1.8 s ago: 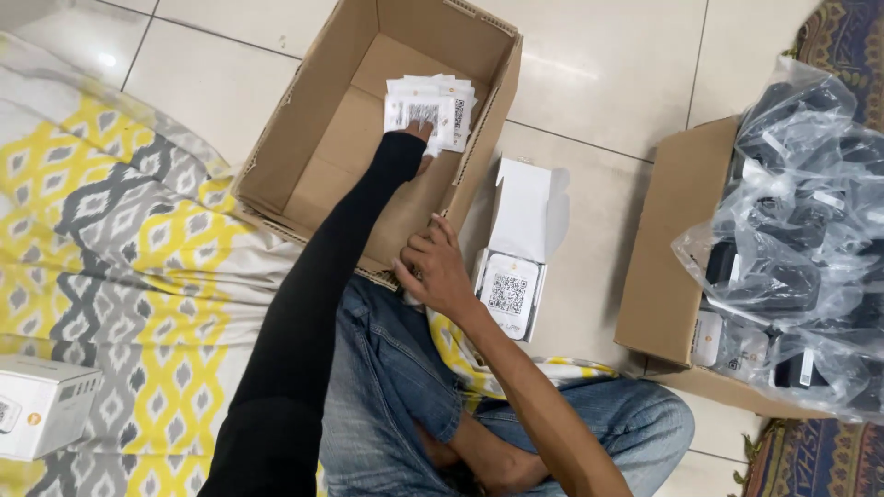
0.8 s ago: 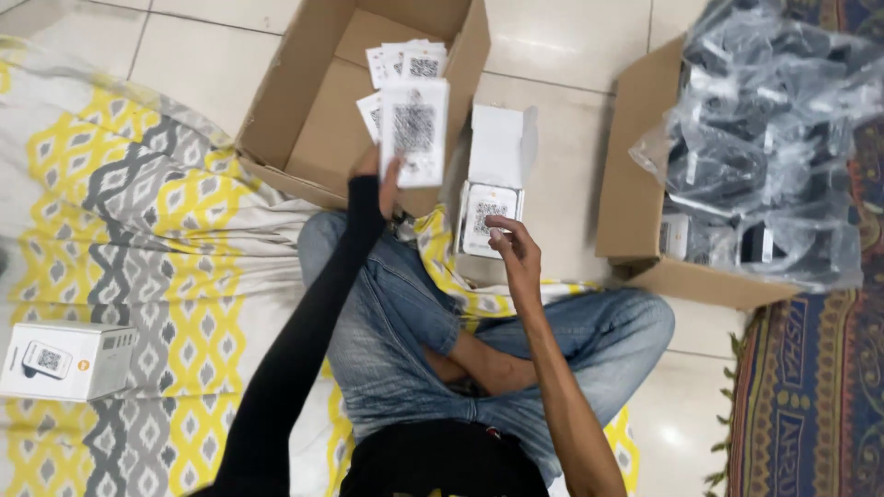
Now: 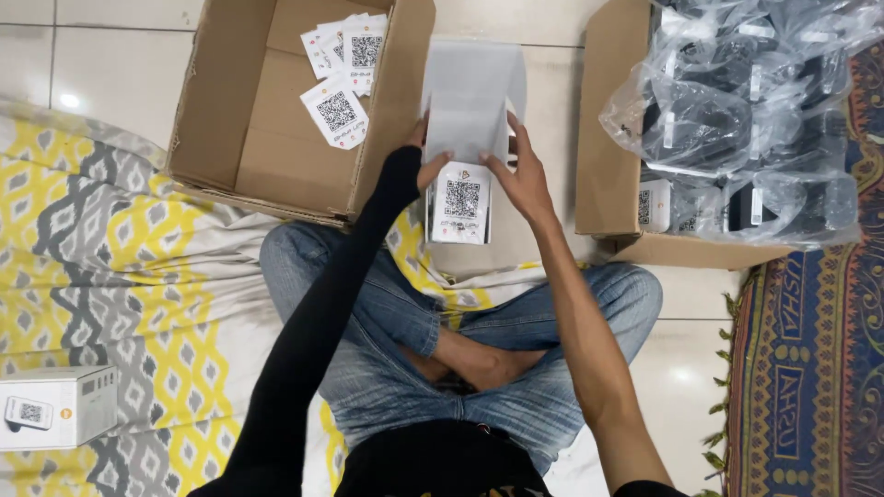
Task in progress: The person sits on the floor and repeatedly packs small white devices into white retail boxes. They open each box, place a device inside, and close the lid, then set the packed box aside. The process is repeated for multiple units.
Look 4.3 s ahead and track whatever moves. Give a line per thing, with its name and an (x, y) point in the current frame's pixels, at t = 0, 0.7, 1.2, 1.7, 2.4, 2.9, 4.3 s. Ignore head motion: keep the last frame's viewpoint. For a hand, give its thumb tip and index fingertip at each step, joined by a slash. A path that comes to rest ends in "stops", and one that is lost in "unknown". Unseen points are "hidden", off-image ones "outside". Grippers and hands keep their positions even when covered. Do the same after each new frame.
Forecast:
white retail box: (463, 191) (466, 206) (467, 209) (468, 214) (471, 208) stops
left hand: (449, 155)/(433, 126) (435, 203)/(440, 157) (447, 218)/(444, 165) (432, 242)/(444, 185) (455, 259)/(440, 218) (453, 245)/(447, 216) (449, 245)/(431, 223)
right hand: (482, 157)/(508, 114) (487, 205)/(487, 170) (473, 228)/(481, 175) (481, 229)/(483, 184) (483, 257)/(503, 223) (490, 250)/(504, 232) (485, 257)/(499, 231)

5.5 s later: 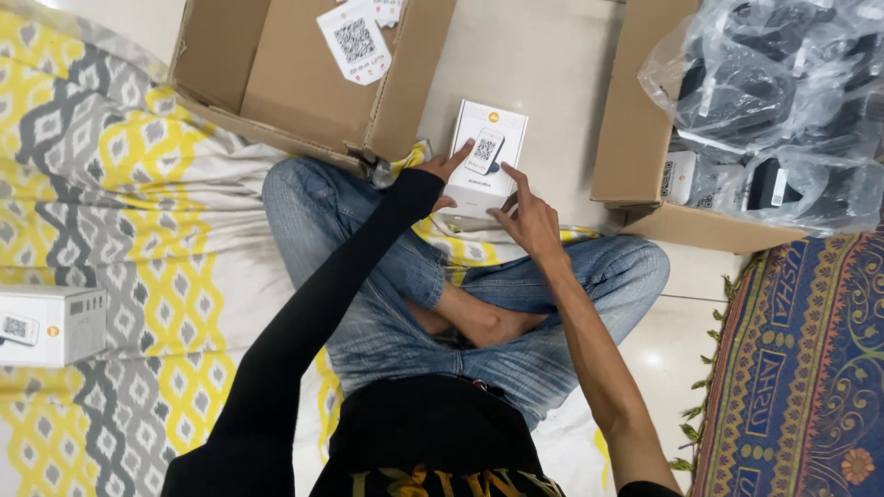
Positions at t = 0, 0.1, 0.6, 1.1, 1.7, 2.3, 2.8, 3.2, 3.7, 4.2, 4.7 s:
white retail box: (485, 155) (483, 147) outside hidden hidden hidden hidden hidden hidden hidden hidden
white retail box: (48, 326) (48, 326) (48, 326) (48, 326) (201, 340) (330, 264) (494, 189) (485, 183) (482, 189) (490, 182) (481, 163)
left hand: (453, 212)/(464, 141) (455, 193)/(468, 140) (485, 161)/(482, 107) (232, 251)/(232, 232) (211, 360)/(189, 354) (391, 324)/(356, 279) (475, 204)/(463, 186) (457, 239)/(495, 193) (471, 192)/(465, 176) (474, 217)/(485, 199) (470, 186)/(479, 164)
right hand: (490, 214)/(506, 164) (497, 199)/(505, 167) (481, 170)/(497, 124) (310, 256)/(298, 247) (237, 357)/(228, 315) (389, 337)/(399, 309) (525, 211)/(527, 194) (528, 241)/(521, 219) (475, 251)/(476, 221) (480, 260)/(486, 238) (489, 259)/(490, 245)

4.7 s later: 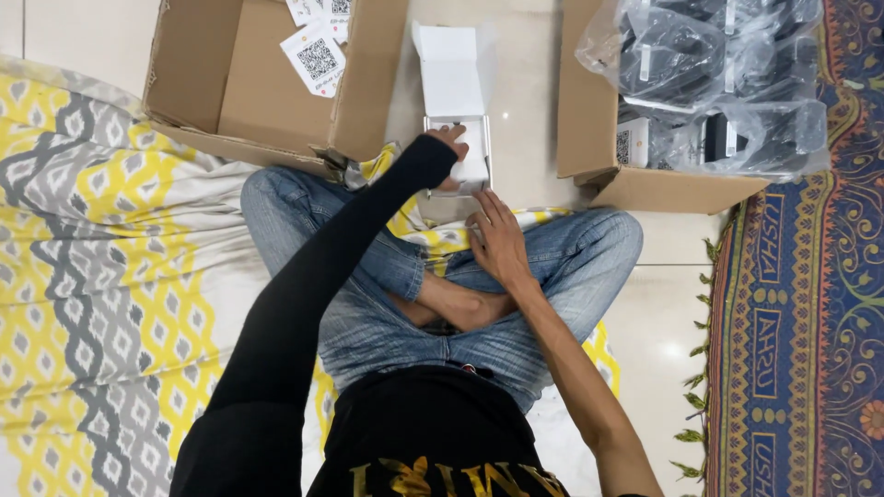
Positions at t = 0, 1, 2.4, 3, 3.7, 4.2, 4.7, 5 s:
white retail box: (457, 152) (459, 151) (463, 178) stops
white QR code card: (315, 58) (315, 58) (315, 58) (315, 58) (315, 58) (334, 54) (296, 3) (421, 180)
white QR payment device: (631, 144) (631, 144) (666, 139) (501, 232) (447, 161) (391, 110) stops
left hand: (451, 177)/(456, 154) (465, 173)/(464, 151) (543, 235)/(556, 207) (484, 288)/(474, 211) (449, 205)/(449, 168) (339, 56)/(311, 7) (276, 1)/outside (401, 184)/(398, 191)
right hand: (474, 235)/(472, 221) (461, 221)/(459, 191) (650, 146)/(673, 135) (504, 202)/(501, 193) (454, 157)/(453, 126) (341, 67)/(338, 50) (295, 8)/outside (433, 178)/(435, 176)

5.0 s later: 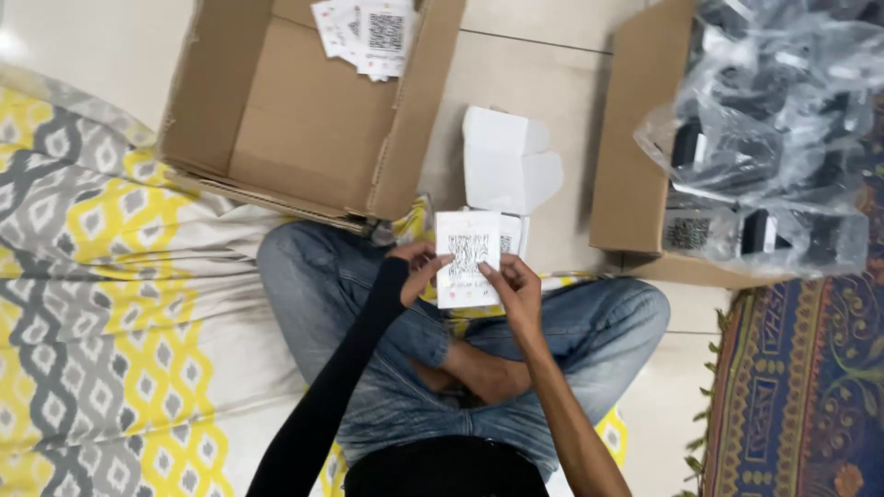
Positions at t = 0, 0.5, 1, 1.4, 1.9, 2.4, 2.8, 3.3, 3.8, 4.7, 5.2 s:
white retail box: (500, 225) (516, 242) (526, 259) (530, 258) (514, 240) (516, 244) (580, 105) hidden hidden hidden hidden
white retail box: hidden hidden hidden hidden (51, 400) (51, 400) (51, 400) (51, 400) (179, 386) (529, 272) (534, 247)
white QR code card: (467, 258) (513, 248) (517, 285) (517, 285) hidden hidden hidden hidden hidden hidden hidden
left hand: (448, 261)/(442, 265) (500, 207)/(475, 163) (498, 259)/(506, 207) (513, 271)/(513, 216) (451, 259)/(488, 233) (476, 279)/(469, 250) (491, 264)/(508, 212) (270, 335)/(269, 312) (83, 413)/(97, 411) (515, 311)/(488, 271) (511, 314)/(547, 271)
right hand: (485, 267)/(485, 263) (538, 230)/(578, 201) (557, 269)/(561, 227) (554, 281)/(558, 239) (581, 280)/(554, 243) (533, 298)/(552, 268) (511, 275)/(524, 232) (370, 326)/(358, 321) (277, 418)/(268, 386) (556, 304)/(563, 278) (568, 270)/(555, 248)

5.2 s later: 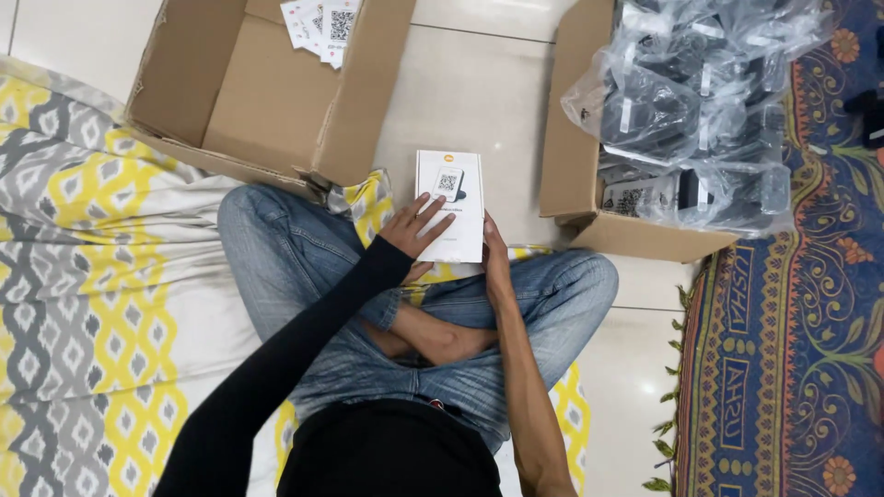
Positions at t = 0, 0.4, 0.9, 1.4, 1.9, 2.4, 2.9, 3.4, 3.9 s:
white retail box: (449, 202) (455, 182) (461, 178) (467, 173) stops
left hand: (429, 265)/(452, 216) (454, 210)/(449, 198) (450, 198)/(462, 180) (445, 201)/(464, 170) (451, 187)/(476, 158) (455, 178)/(466, 169) (457, 182)/(472, 163) (458, 187)/(475, 160) (465, 185)/(474, 164)
right hand: (488, 225)/(481, 209) (474, 205)/(485, 190) (466, 208)/(494, 180) (485, 217)/(499, 188) (462, 208)/(508, 152) (468, 191)/(501, 164) (473, 193)/(498, 169) (477, 192)/(500, 166) (476, 193)/(496, 173)

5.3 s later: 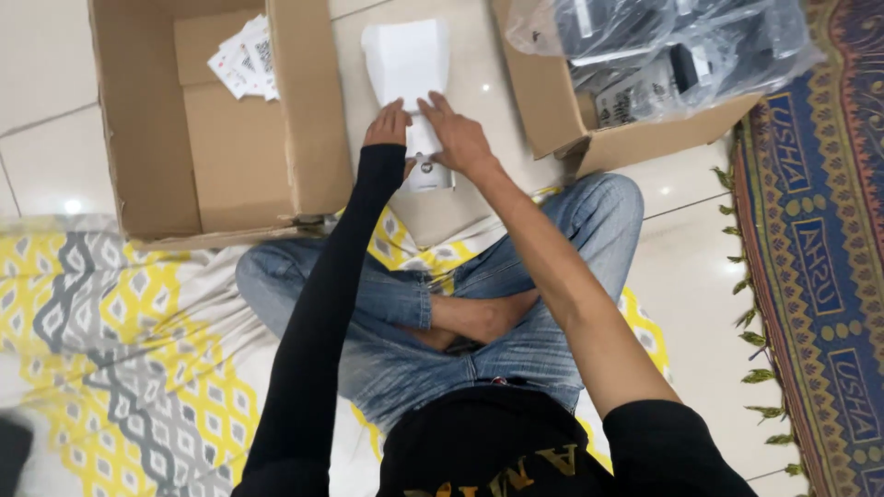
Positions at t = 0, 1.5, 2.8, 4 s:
white retail box: (421, 145) (445, 162) stops
white QR code card: (262, 55) hidden hidden (272, 22)
plastic-wrapped QR payment device: (608, 19) (512, 354) (438, 160) (397, 141)
left hand: (415, 164)/(411, 120) (505, 342)/(513, 327) (445, 212)/(426, 152) (292, 68)/(267, 67)
right hand: (434, 162)/(420, 101) (493, 290)/(501, 272) (455, 165)/(454, 136) (275, 151)/(273, 153)

